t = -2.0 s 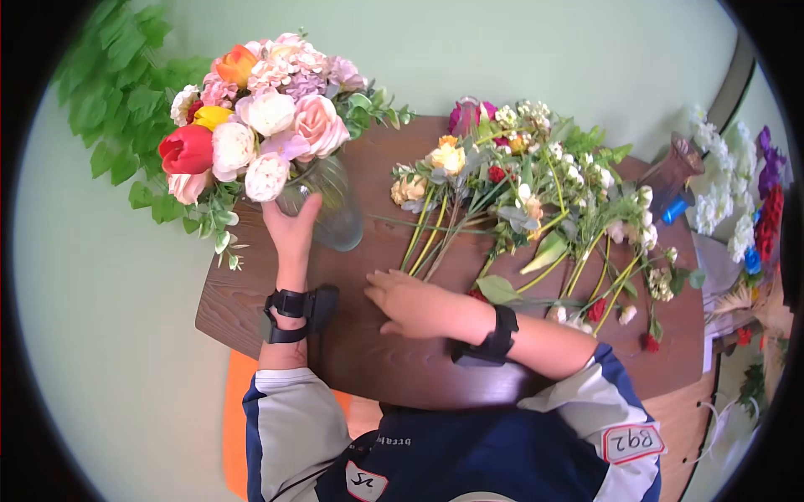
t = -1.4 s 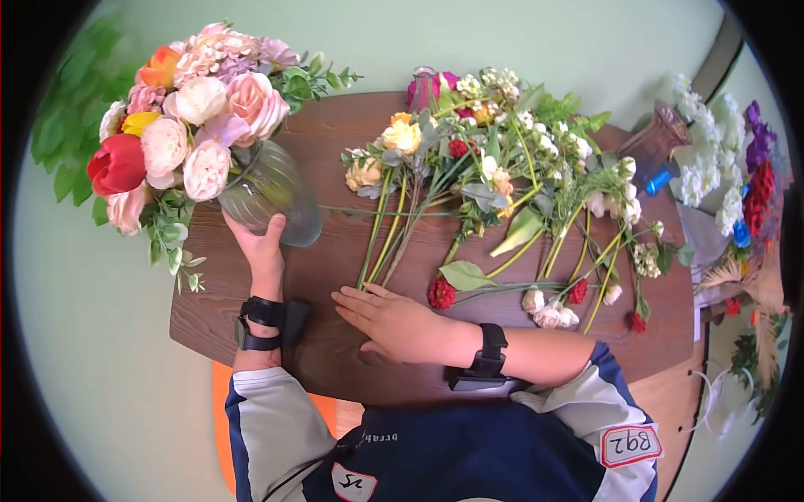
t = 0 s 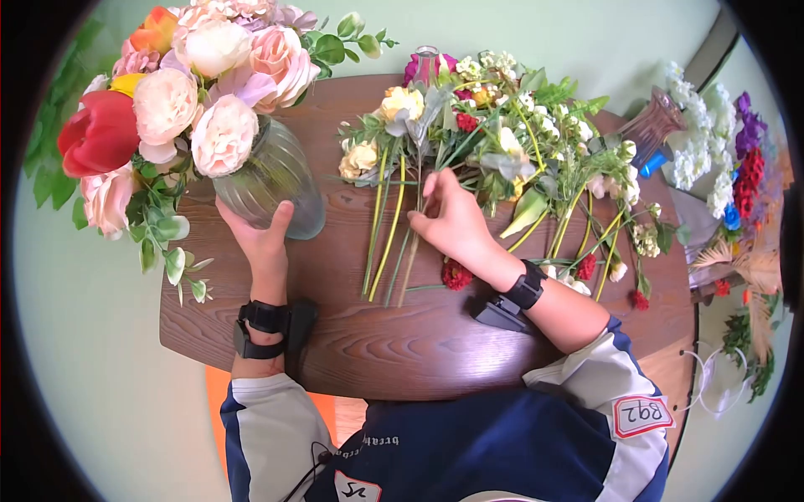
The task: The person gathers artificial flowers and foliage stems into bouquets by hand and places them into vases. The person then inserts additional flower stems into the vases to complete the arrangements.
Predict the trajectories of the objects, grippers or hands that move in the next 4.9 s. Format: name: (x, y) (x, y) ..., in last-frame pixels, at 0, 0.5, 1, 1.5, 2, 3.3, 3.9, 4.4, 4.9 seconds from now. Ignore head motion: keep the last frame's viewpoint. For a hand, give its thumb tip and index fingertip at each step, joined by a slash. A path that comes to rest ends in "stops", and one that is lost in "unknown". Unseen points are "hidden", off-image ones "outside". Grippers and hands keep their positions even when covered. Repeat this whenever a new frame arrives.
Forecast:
bunch of pale yellow roses and grey foliage: (404, 157) (467, 66) (392, 171) (371, 189) stops
small red flower on a long leafy stem: hidden hidden (524, 78) (524, 78) (524, 78) (564, 60) (706, 89) (651, 90) (540, 94)
right hand: (411, 219)/(431, 195) (481, 150)/(512, 116) (424, 197)/(435, 199) (444, 216)/(446, 164) (421, 207)/(416, 184) (580, 98)/(581, 87) (563, 122)/(551, 105) (530, 115)/(524, 104) (501, 137)/(483, 118)

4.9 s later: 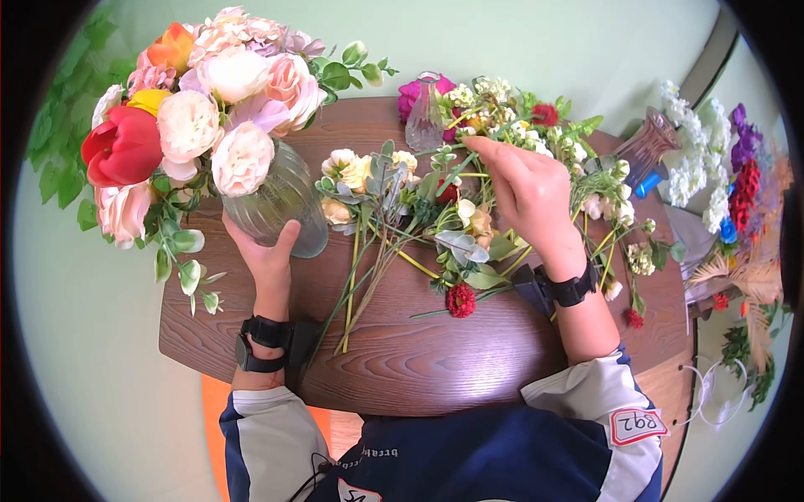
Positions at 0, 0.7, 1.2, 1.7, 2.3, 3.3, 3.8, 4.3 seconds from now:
small red flower on a long leafy stem: (534, 122) (459, 126) (473, 134) (552, 80) (574, 103) (584, 101) (588, 123) (597, 149)
large magenta peony stem: (428, 104) (428, 104) (428, 104) (519, 22) (534, 4) (465, 17) (470, 39) (477, 21)
right hand: (497, 164)/(480, 146) (483, 185)/(462, 173) (504, 181)/(509, 161) (551, 130)/(554, 114) (566, 129)/(572, 128) (543, 139)/(564, 94) (544, 132)/(580, 81) (552, 126)/(577, 89)

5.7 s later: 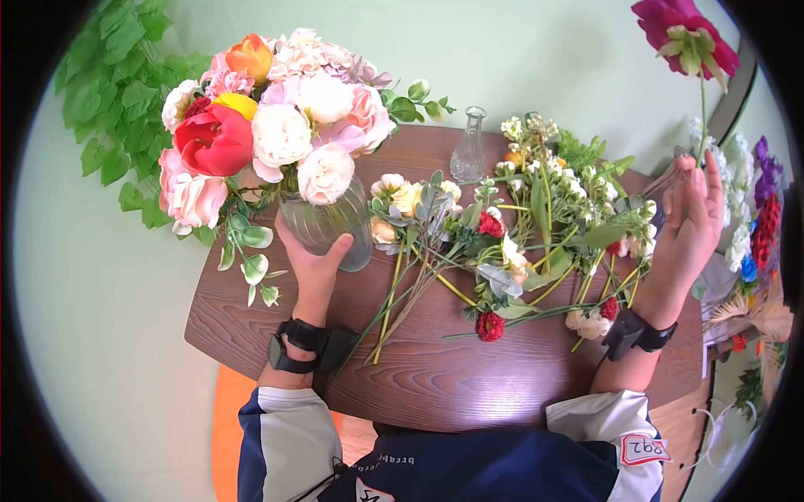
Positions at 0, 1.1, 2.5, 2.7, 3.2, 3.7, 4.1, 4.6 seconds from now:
large magenta peony stem: (695, 56) (711, 50) (655, 92) (646, 80) (606, 100) (544, 129) (509, 135) (509, 135)
right hand: (696, 170)/(700, 151) (674, 168)/(668, 149) (573, 171)/(568, 159) (572, 171)/(569, 159) (576, 180)/(601, 148) (568, 197)/(571, 175) (529, 211)/(525, 197) (519, 232)/(533, 217)

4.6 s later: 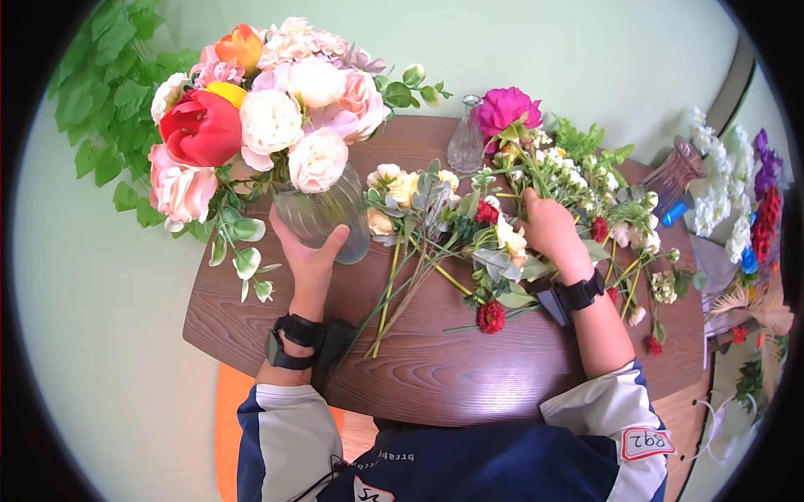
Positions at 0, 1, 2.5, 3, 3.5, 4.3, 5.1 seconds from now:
branching spray of white rosebuds: (578, 188) (578, 188) (527, 183) (559, 170) (573, 175) (535, 197) (474, 273)
right hand: (518, 222)/(533, 206) (512, 239)/(497, 198) (663, 152)/(645, 136) (575, 169)/(563, 156) (613, 157)/(614, 149) (628, 144)/(605, 150) (527, 181)/(509, 204)

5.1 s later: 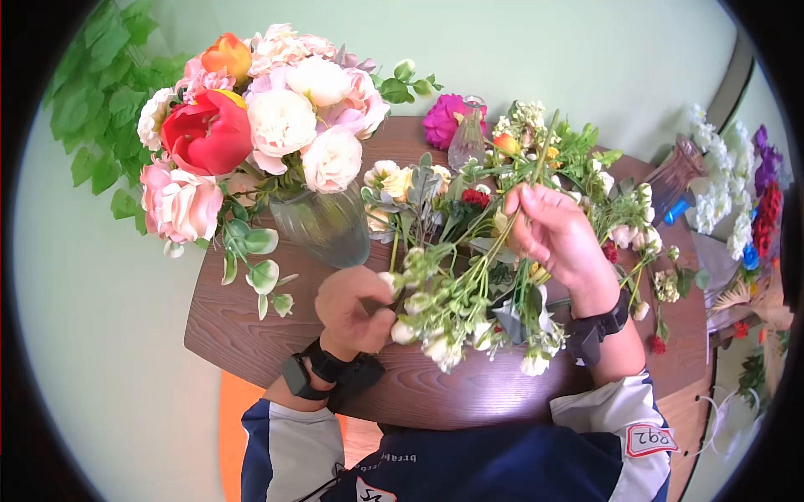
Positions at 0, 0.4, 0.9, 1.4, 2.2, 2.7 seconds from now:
left hand: (388, 302)/(374, 285) (412, 269)/(403, 252) (400, 262)/(401, 286) (391, 255)/(399, 272) (400, 262)/(402, 265) (402, 269)/(401, 268)

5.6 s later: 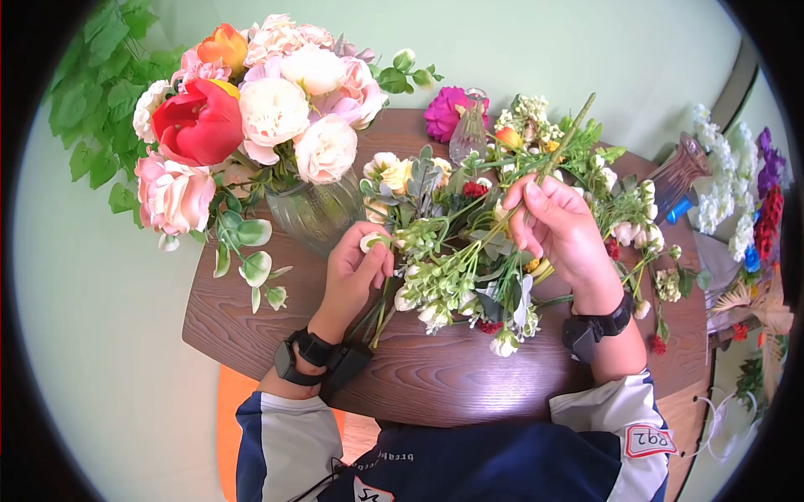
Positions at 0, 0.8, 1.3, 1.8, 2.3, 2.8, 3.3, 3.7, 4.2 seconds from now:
branching spray of white rosebuds: (470, 264) (472, 263) (528, 180) (694, 185) (657, 127) (637, 159) (493, 179) (497, 198) (497, 298)
left hand: (380, 241)/(388, 240) (390, 249)/(395, 253) (382, 239)/(382, 258) (380, 238)/(381, 257) (381, 239)/(382, 258) (389, 255)/(388, 258) (426, 297)/(429, 296) (408, 264)/(415, 271) (414, 290)/(418, 299)

